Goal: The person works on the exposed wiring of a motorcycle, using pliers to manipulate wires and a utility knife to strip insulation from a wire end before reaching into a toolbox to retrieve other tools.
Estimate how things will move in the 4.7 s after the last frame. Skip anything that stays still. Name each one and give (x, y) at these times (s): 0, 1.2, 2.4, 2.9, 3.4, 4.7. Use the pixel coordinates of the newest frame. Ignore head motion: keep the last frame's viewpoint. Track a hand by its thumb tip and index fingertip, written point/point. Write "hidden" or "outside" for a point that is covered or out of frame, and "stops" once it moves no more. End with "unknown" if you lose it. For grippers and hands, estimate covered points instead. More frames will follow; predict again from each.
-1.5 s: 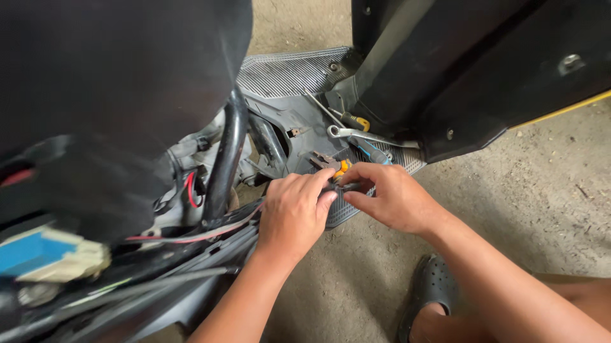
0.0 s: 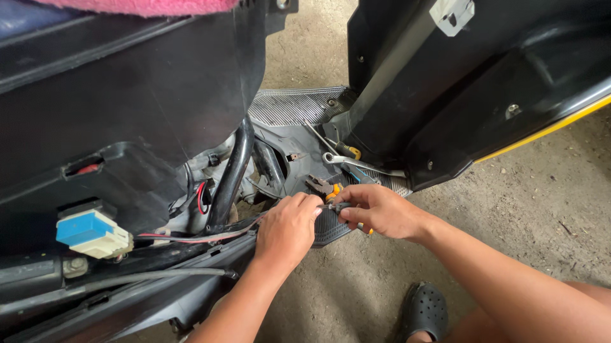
gray cable with black connector: (331, 206) (327, 205) (327, 209) (328, 206) (327, 210) (320, 231)
left hand: (318, 210)/(318, 203) (310, 207)/(313, 200) (314, 210)/(317, 201) (335, 218)/(329, 216) (330, 215)/(328, 216) (337, 242)/(320, 230)
right hand: (342, 214)/(332, 209) (339, 219)/(337, 218) (339, 218)/(336, 217) (341, 212)/(337, 216) (337, 217)/(339, 222) (333, 238)/(332, 234)

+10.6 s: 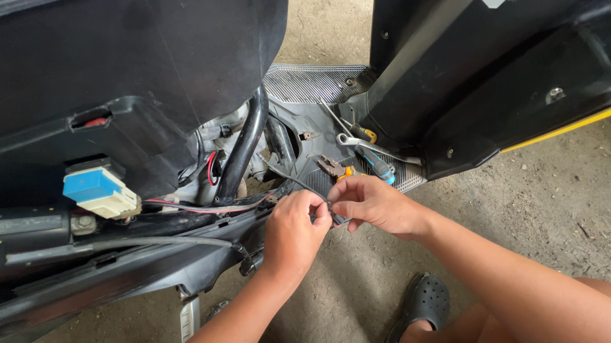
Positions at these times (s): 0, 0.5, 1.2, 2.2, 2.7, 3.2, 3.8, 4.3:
gray cable with black connector: (327, 203) (321, 203) (325, 200) (327, 198) (325, 200) (329, 197) (299, 180) (296, 175)
left hand: (324, 206)/(315, 207) (320, 206)/(313, 208) (324, 203)/(319, 206) (323, 200)/(325, 204) (324, 200)/(323, 205) (327, 199)/(332, 201) (329, 185)/(341, 192) (349, 168)/(360, 182)
right hand: (334, 209)/(330, 206) (329, 208)/(330, 199) (331, 201)/(333, 210) (331, 195)/(331, 206) (330, 199)/(331, 208) (333, 196)/(334, 205) (363, 176)/(356, 180) (370, 176)/(376, 193)

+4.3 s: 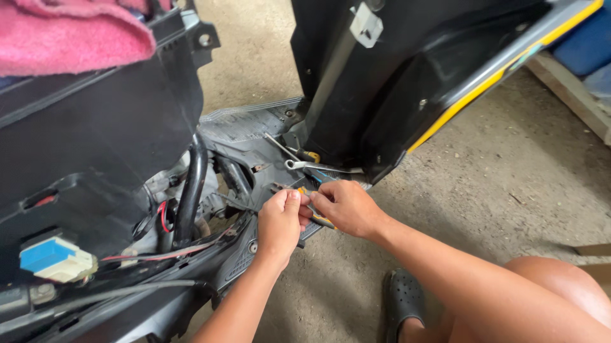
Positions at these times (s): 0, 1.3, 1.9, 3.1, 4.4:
left hand: (295, 192)/(309, 202) outside outside outside outside
right hand: (314, 195)/(325, 209) outside outside outside outside

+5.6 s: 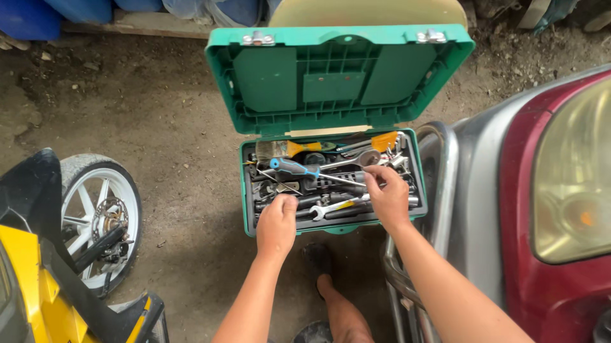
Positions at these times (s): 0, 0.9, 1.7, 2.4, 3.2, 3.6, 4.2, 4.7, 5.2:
gray tray full of tools: (332, 186) (332, 186) (332, 186) (292, 194) (272, 187) (270, 192) (281, 243) (309, 239) (315, 232)
blue and black long screwdriver: (311, 172) (291, 185) (302, 193) (301, 185) (295, 180) (297, 186) (279, 240) (289, 254) (293, 249)
left hand: (293, 198)/(292, 205) (291, 236)/(289, 209) (290, 244)/(289, 216) (288, 245)/(274, 196) (252, 226)/(219, 205) (237, 196)/(206, 174) (273, 183)/(265, 168) (306, 198)/(304, 174) (291, 177)/(292, 160)
right hand: (367, 175)/(367, 169) (324, 204)/(324, 190) (327, 188)/(330, 180) (310, 212)/(316, 199) (296, 210)/(313, 201) (298, 217)/(314, 209) (292, 274)/(299, 259) (305, 284)/(309, 269) (306, 279)/(313, 264)

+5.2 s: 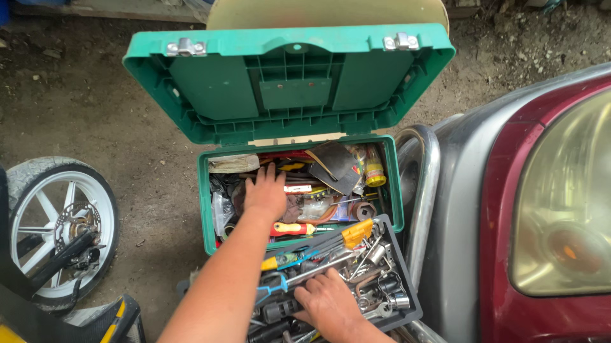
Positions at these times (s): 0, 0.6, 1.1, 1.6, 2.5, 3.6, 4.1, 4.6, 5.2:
gray tray full of tools: (304, 299) (310, 286) (310, 286) (304, 284) (303, 269) (295, 286) (294, 280) (297, 283) (291, 269)
blue and black long screwdriver: (283, 284) (290, 267) (290, 268) (288, 259) (293, 246) (281, 262) (286, 259) (284, 256) (279, 241)
gray-handled pliers: (301, 179) (301, 179) (300, 179) (234, 221) (208, 292) (312, 194) (321, 177) (283, 208) (215, 319)
red utility knife: (284, 156) (284, 156) (284, 156) (284, 156) (284, 156) (284, 156) hidden hidden outside
left hand: (280, 193)/(280, 172) (281, 184)/(282, 165) (280, 182)/(282, 168) (226, 250)/(214, 230) (208, 311)/(185, 297) (297, 192)/(297, 184) (305, 174)/(308, 168) (252, 223)/(255, 210) outside/(197, 337)
right hand: (299, 318)/(305, 301) (300, 301)/(312, 289) (301, 302)/(312, 288) (297, 296)/(308, 284) (290, 282)/(309, 272) (289, 297)/(301, 285) (292, 294)/(302, 279) (288, 296)/(304, 282) (278, 280)/(296, 263)

